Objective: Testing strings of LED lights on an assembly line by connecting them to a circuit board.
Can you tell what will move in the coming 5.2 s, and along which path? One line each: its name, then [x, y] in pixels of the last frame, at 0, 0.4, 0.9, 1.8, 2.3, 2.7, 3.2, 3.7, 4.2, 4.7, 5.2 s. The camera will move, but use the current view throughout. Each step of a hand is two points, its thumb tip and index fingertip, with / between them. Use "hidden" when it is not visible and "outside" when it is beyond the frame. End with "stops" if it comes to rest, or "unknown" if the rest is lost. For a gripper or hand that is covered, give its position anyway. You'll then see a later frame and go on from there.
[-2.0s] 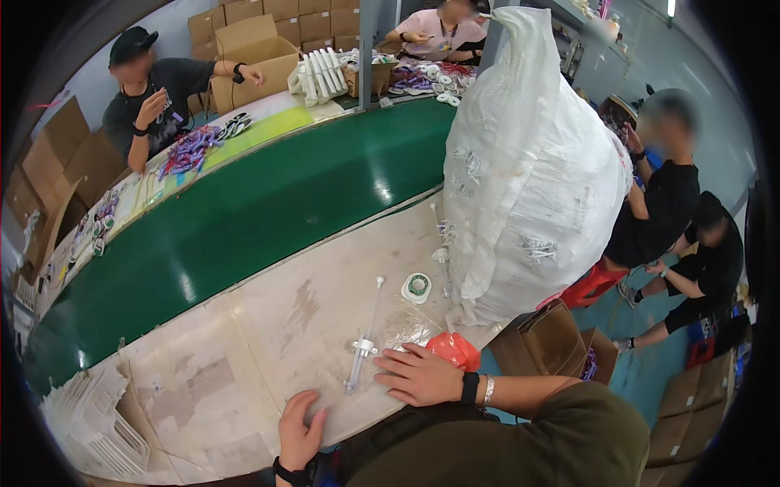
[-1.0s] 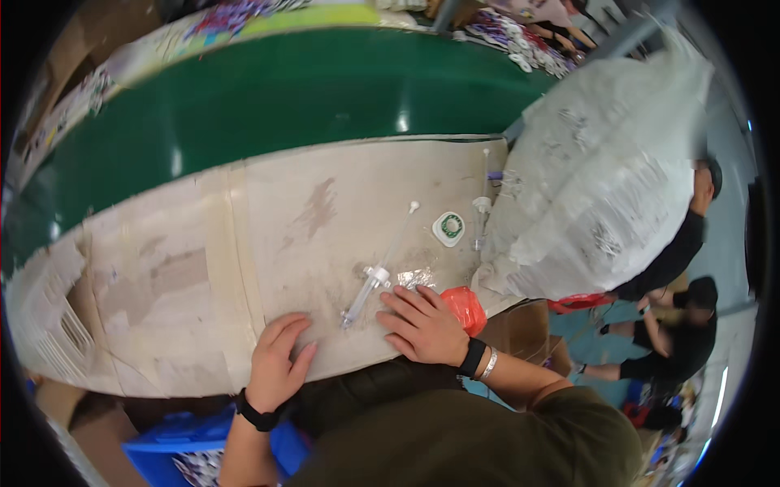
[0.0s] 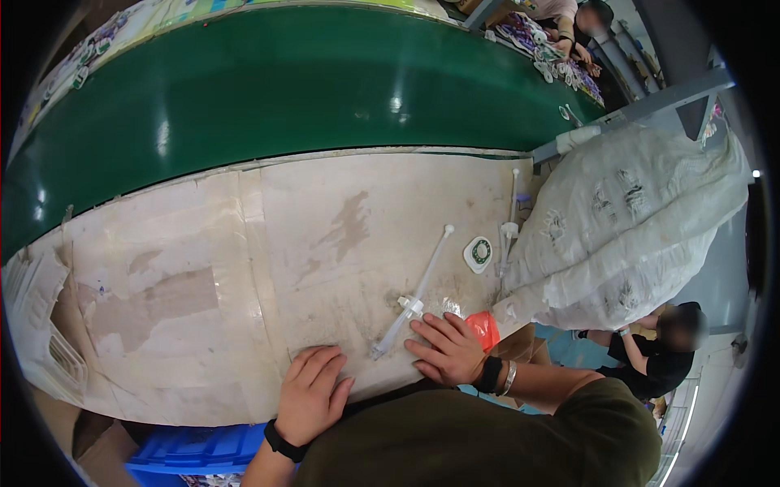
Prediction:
clear plastic tube with white fitting: [413, 303] [413, 303] [413, 303] [396, 308] [481, 259] [507, 241] [500, 253] [497, 248] [493, 246] [495, 240] [496, 238]
left hand: [346, 382]/[343, 362] [345, 378]/[343, 359] [337, 373]/[336, 352] [332, 367]/[331, 350] [332, 368]/[332, 351] stops
right hand: [419, 363]/[408, 344] [418, 358]/[409, 339] [415, 354]/[408, 336] [410, 317]/[390, 309] [479, 279]/[464, 272] [480, 277]/[476, 263] [456, 319]/[448, 304] [492, 298]/[486, 284] [471, 296]/[468, 278] [470, 291]/[466, 278] [468, 284]/[466, 273]

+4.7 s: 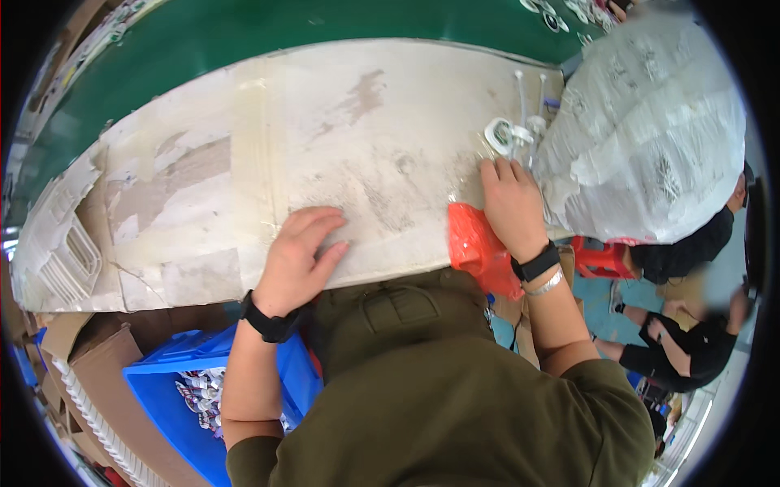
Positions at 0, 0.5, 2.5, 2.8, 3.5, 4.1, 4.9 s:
left hand: [338, 247]/[341, 223] [342, 246]/[343, 223] [347, 252]/[348, 226] [347, 252]/[348, 227] [347, 259]/[347, 233] [340, 260]/[341, 234] [327, 261]/[332, 238]
right hand: [497, 185]/[492, 170] [495, 179]/[492, 166] [483, 180]/[487, 166] [484, 180]/[487, 164] [482, 194]/[485, 174] [352, 2]/outside [522, 14]/[530, 20]

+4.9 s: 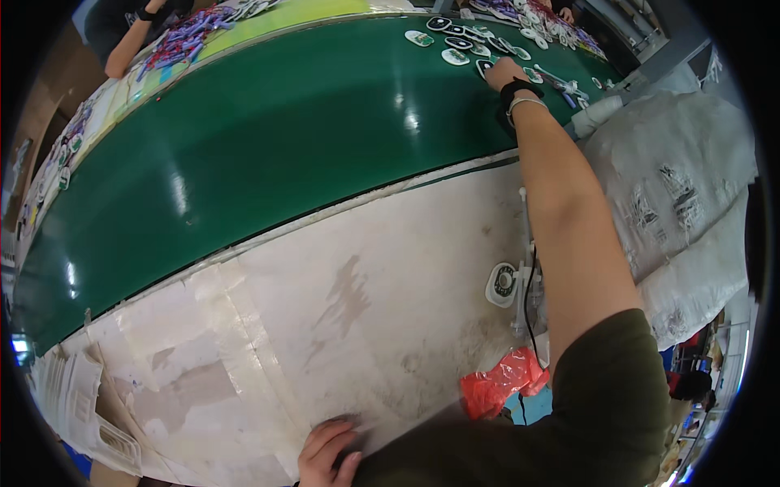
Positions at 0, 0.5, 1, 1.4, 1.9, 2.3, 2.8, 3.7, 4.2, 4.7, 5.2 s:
wired circuit board assembly with motor and LED ring: [563, 89] [561, 87] [556, 83] [505, 105] [268, 185] [243, 177] [214, 483] outside [306, 468] [324, 477] [342, 471]
left hand: [356, 452]/[355, 435] [340, 459]/[339, 445] [312, 451]/[315, 435] [320, 435]/[317, 424] [341, 434]/[336, 425] [338, 435]/[338, 422] [335, 429]/[330, 416] [267, 423]/[278, 413] [267, 423]/[266, 413] [272, 429]/[274, 422] [274, 424]/[277, 420]
right hand: [486, 71]/[494, 74] [519, 66]/[526, 64] [520, 78]/[522, 80] [418, 103]/[422, 102] [309, 116]/[308, 105] [277, 162]/[282, 133] [271, 174]/[282, 167] [359, 413]/[331, 401] [379, 359]/[355, 335] [418, 377]/[396, 377] [365, 367]/[345, 350]

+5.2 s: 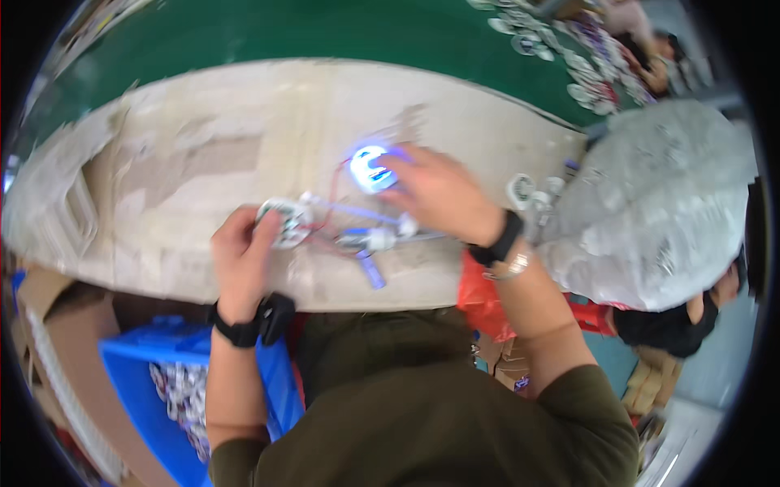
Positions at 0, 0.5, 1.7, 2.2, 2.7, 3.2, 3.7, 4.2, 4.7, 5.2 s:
wired circuit board assembly with motor and LED ring: [351, 231] [355, 233] [360, 236] [356, 237] [347, 237] [347, 236] [346, 237] [348, 237] [349, 236] [317, 260]
left hand: [274, 214]/[276, 217] [274, 215]/[276, 218] [267, 211]/[272, 214] [265, 211]/[269, 214] [251, 211]/[261, 215] stops
right hand: [393, 190]/[386, 163] [390, 187]/[388, 159] [450, 203]/[445, 189] [453, 198]/[451, 175] [447, 201]/[448, 178] [446, 202]/[447, 177] [447, 203]/[446, 177] [448, 202]/[446, 176] [452, 200]/[448, 178] [460, 190]/[454, 168]

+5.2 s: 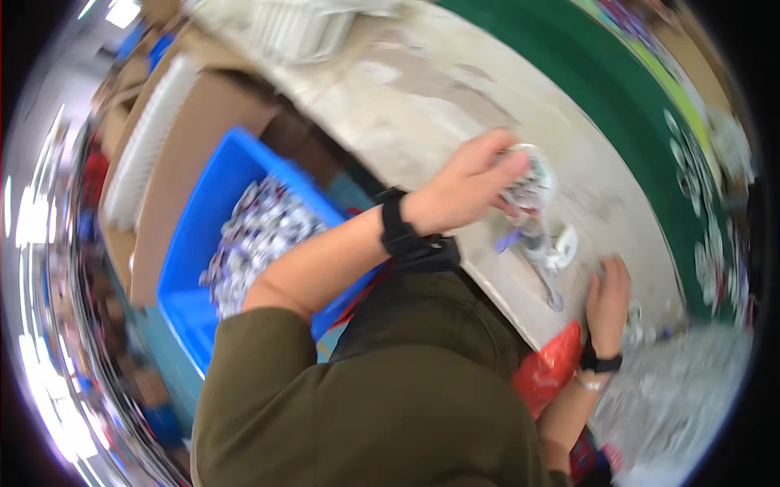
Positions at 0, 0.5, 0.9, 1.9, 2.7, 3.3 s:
wired circuit board assembly with motor and LED ring: [533, 226] [157, 219] [195, 244] hidden hidden hidden
left hand: [528, 153]/[526, 168] [43, 193]/[56, 172] [127, 207]/[147, 199] [229, 135]/[233, 133] [496, 187]/[499, 188] [495, 210]/[499, 202]
right hand: [600, 279]/[608, 261] [600, 264]/[607, 246] [607, 269]/[614, 253] [604, 277]/[612, 261] [583, 276]/[595, 264] [584, 276]/[597, 264]

